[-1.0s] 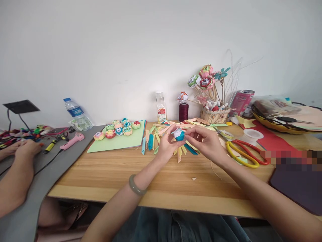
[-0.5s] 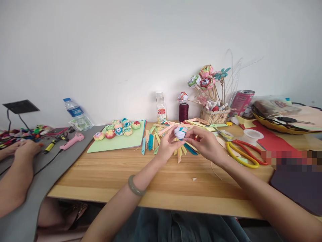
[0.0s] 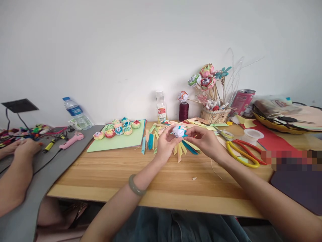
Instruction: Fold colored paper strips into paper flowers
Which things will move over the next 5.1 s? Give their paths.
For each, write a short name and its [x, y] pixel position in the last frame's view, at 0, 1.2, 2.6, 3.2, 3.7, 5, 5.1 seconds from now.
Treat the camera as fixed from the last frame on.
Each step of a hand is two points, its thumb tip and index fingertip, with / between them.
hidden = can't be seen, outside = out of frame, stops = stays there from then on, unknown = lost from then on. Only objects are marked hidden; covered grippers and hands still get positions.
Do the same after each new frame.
left hand: [183, 138]/[176, 126] [182, 136]/[175, 127] [183, 136]/[178, 131] [182, 136]/[178, 132] [183, 136]/[178, 133] [187, 142]/[178, 128] [187, 141]/[177, 128]

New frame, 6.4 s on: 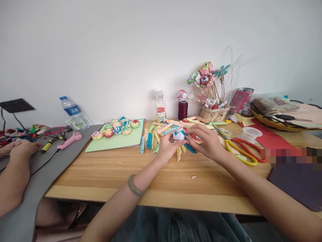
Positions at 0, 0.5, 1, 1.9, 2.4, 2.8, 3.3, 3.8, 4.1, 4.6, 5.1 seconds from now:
blue, white and pink paper flower: [179, 135] [179, 134] [180, 133] [180, 133] [178, 129] [178, 129] [178, 130] [178, 134] stops
left hand: [187, 141]/[182, 132] [186, 140]/[180, 131] [186, 140]/[180, 129] [187, 140]/[179, 124] [179, 134]/[172, 122] [177, 132]/[173, 126] [181, 135]/[175, 124] [182, 140]/[177, 129] [182, 140]/[179, 131] [183, 139]/[174, 129] [183, 141]/[178, 132]
right hand: [187, 137]/[185, 135] [187, 135]/[185, 135] [195, 134]/[190, 133] [187, 136]/[187, 138] [184, 134]/[182, 135] [184, 135]/[184, 135] [186, 134]/[184, 135] [186, 136]/[185, 139] [187, 137]/[185, 137] [188, 130]/[185, 130] [187, 133]/[188, 128]

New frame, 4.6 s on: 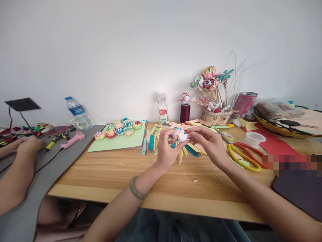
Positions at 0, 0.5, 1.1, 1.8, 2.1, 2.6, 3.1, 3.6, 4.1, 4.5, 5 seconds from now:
left hand: [185, 142]/[177, 132] [185, 144]/[180, 135] [185, 143]/[177, 133] [183, 137]/[174, 131] [180, 135]/[175, 129] [178, 135]/[175, 126] [186, 139]/[180, 126] stops
right hand: [190, 134]/[187, 133] [190, 136]/[190, 132] [187, 140]/[187, 138] [192, 138]/[185, 130] [192, 132]/[190, 132] [188, 137]/[186, 137] [187, 139]/[187, 141] [187, 136]/[186, 142] [184, 138]/[185, 142] [186, 136]/[188, 143] [186, 140]/[187, 142]

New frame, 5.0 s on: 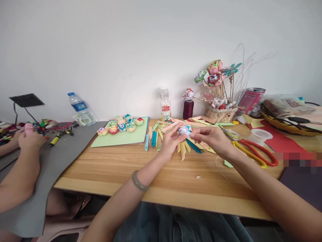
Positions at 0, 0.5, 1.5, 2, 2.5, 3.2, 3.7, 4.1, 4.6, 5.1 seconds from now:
blue, white and pink paper flower: [185, 131] [186, 132] [185, 132] [185, 132] [184, 139] [185, 148] [187, 153] [184, 147] [186, 149] [183, 133]
left hand: [188, 135]/[184, 122] [190, 138]/[187, 123] [188, 137]/[185, 125] [188, 136]/[185, 125] [181, 129]/[185, 139] [186, 136]/[189, 145] [189, 143]/[195, 151] [186, 137]/[191, 147] [186, 138]/[193, 149] [180, 129]/[182, 130]

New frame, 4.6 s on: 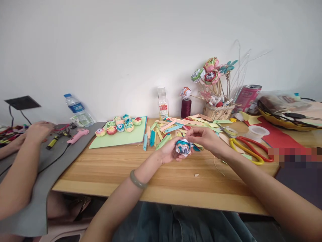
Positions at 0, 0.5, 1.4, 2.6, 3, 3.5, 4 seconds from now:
blue, white and pink paper flower: [184, 147] [181, 131] [181, 130] [180, 132] [180, 129] [178, 126] [181, 126]
left hand: [184, 136]/[191, 148] [177, 127]/[180, 129] [183, 132]/[176, 125] [174, 124]/[182, 120] [182, 131]/[179, 121] [177, 128]/[174, 120] [177, 128]/[176, 120]
right hand: [183, 137]/[187, 140] [186, 132]/[185, 135] [187, 134]/[188, 135] [191, 133]/[187, 132] [189, 133]/[185, 131] [188, 136]/[182, 128] [189, 136]/[179, 132]

